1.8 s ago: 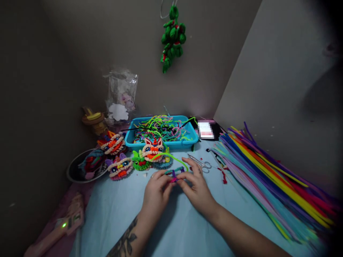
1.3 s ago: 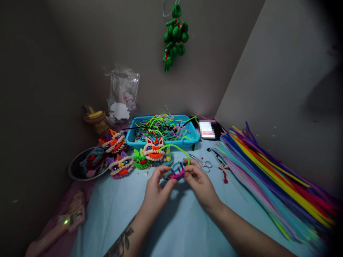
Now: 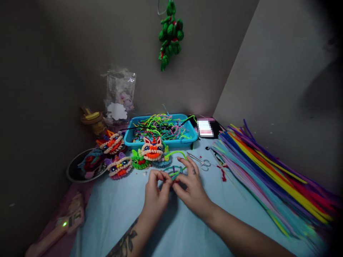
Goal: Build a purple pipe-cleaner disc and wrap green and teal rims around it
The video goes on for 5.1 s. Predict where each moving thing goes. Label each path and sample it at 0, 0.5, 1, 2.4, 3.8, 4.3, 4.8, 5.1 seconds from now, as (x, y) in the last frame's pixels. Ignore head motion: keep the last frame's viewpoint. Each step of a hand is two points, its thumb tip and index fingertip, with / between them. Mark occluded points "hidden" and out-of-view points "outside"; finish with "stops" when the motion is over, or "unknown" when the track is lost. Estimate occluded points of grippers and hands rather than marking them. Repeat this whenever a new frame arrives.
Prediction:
left hand: (168, 178)/(162, 182) (171, 177)/(171, 176) (172, 178)/(171, 175) (172, 178)/(173, 183) stops
right hand: (176, 182)/(174, 186) (180, 175)/(179, 175) (177, 180)/(175, 180) (179, 182)/(176, 183) (179, 181)/(176, 181) (180, 182)/(176, 183) (181, 182)/(179, 184) (183, 176)/(183, 179)

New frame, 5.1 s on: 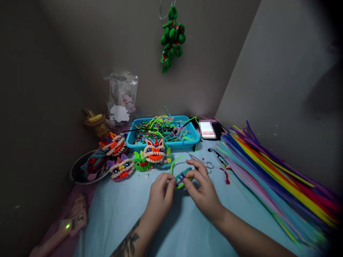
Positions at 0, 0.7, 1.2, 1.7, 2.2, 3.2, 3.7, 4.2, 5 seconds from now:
purple pipe-cleaner disc with green and teal rims: (181, 178) (177, 176) (182, 172) (177, 175) (176, 180) (177, 174) stops
left hand: (174, 180)/(176, 186) (172, 180)/(173, 187) (174, 182)/(172, 176) (167, 177)/(172, 179) (171, 179)/(174, 185) (169, 179)/(172, 182) (170, 178)/(172, 181) (174, 180)/(177, 182) (175, 181)/(178, 185)
right hand: (186, 178)/(186, 181) (182, 185)/(177, 186) (190, 167)/(189, 172) (185, 175)/(185, 171) (183, 180)/(178, 182) (182, 177)/(184, 183) (181, 177)/(183, 181) (182, 175)/(181, 177) (183, 180)/(181, 182)

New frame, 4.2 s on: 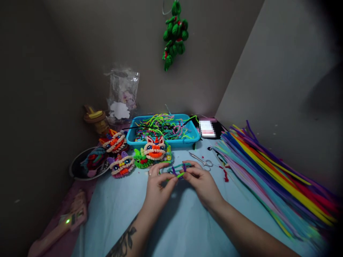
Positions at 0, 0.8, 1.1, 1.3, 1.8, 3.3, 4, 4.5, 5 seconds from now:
purple pipe-cleaner disc with green and teal rims: (178, 172) (177, 173) (178, 173) (180, 170) (176, 172) (185, 169) (184, 167) (182, 168) (180, 172)
left hand: (174, 177)/(177, 179) (175, 178)/(178, 182) (175, 178)/(178, 179) (170, 174)/(168, 169) (174, 176)/(176, 175) (162, 168)/(163, 164) (173, 175)/(172, 172) (173, 175)/(171, 173) (176, 177)/(173, 180)

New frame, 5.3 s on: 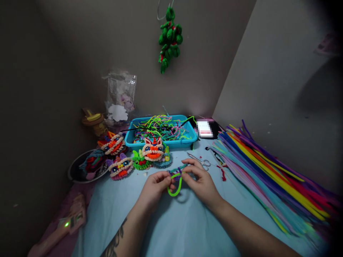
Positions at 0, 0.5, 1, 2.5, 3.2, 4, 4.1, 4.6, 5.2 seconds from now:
purple pipe-cleaner disc with green and teal rims: (178, 173) (173, 180) (175, 183) (171, 179) (175, 176) (176, 175) (178, 177) (177, 179) (176, 179)
left hand: (175, 177)/(174, 184) (175, 179)/(174, 178) (175, 176)/(173, 184) (179, 187)/(173, 170) (173, 180)/(175, 179) (171, 176)/(172, 181) (172, 177)/(173, 182) (172, 180)/(174, 176) (172, 180)/(175, 181)
right hand: (183, 174)/(182, 176) (178, 182)/(175, 184) (197, 158)/(196, 161) (175, 179)/(177, 183) (181, 172)/(178, 174) (188, 169)/(195, 166) (184, 171)/(189, 165) (183, 174)/(181, 178) (177, 178)/(179, 179)

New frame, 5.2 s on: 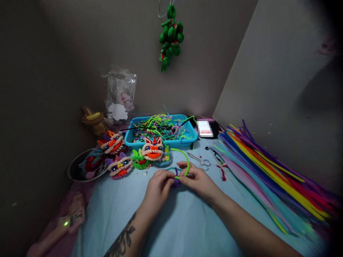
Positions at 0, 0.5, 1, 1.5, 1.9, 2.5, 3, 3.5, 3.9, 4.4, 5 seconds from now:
purple pipe-cleaner disc with green and teal rims: (176, 178) (177, 178) (177, 178) (177, 180) (178, 182) (180, 193) (182, 192) (171, 169) (172, 169) (170, 168) (166, 167)
left hand: (172, 180)/(175, 181) (173, 182)/(176, 181) (175, 182)/(177, 185) (173, 180)/(176, 184) (170, 176)/(169, 175) (175, 178)/(170, 187) (180, 188)/(178, 196) (177, 178)/(180, 176) (178, 180)/(181, 178) (173, 176)/(176, 175) (169, 171)/(167, 179)
right hand: (177, 178)/(178, 179) (177, 180)/(180, 182) (182, 180)/(183, 183) (179, 183)/(180, 180) (179, 177)/(182, 184) (182, 192)/(180, 175) (183, 184)/(180, 170) (180, 176)/(178, 175) (183, 176)/(179, 175) (181, 176)/(175, 169) (171, 183)/(171, 172)

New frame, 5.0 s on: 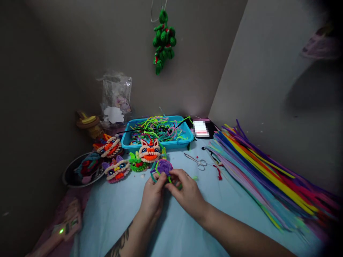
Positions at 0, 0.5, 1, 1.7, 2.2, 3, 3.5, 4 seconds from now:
purple pipe-cleaner disc with green and teal rims: (163, 169) (164, 170) (168, 171) (166, 173) (165, 175) (163, 174) (168, 176) (169, 169)
left hand: (165, 173)/(164, 181) (166, 173)/(166, 180) (164, 173)/(169, 171) (171, 175)/(167, 170) (168, 175)/(164, 169) (166, 174)/(162, 167) (167, 174)/(166, 168) (170, 175)/(162, 167)
right hand: (168, 185)/(168, 174) (172, 177)/(172, 179) (174, 173)/(177, 180) (172, 178)/(175, 184) (172, 183)/(173, 184) (175, 176)/(175, 179) stops

